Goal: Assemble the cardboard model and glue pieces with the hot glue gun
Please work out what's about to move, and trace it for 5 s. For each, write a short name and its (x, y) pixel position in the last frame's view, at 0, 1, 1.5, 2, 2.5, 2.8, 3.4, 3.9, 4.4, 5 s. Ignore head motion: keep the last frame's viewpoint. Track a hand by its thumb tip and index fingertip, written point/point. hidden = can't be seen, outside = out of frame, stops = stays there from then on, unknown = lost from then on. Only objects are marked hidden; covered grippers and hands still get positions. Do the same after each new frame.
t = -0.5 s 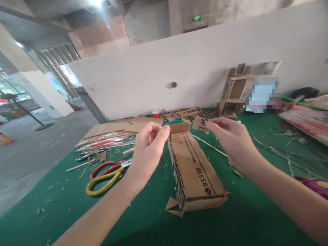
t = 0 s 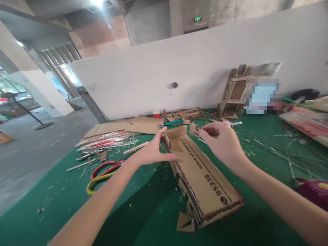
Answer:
small printed cardboard piece: (195, 131) (189, 133) stops
left hand: (174, 158)/(168, 126) (174, 151)/(174, 130) (176, 146)/(173, 126) (179, 146)/(178, 128) (166, 130)/(180, 129) (163, 121)/(182, 127) (166, 123)/(181, 128) (168, 125)/(182, 129) (170, 127)/(181, 128) (171, 129)/(181, 129)
right hand: (199, 131)/(201, 133) (195, 136)/(194, 138) (194, 136)/(192, 138) (194, 136)/(192, 139) (194, 137)/(192, 140) stops

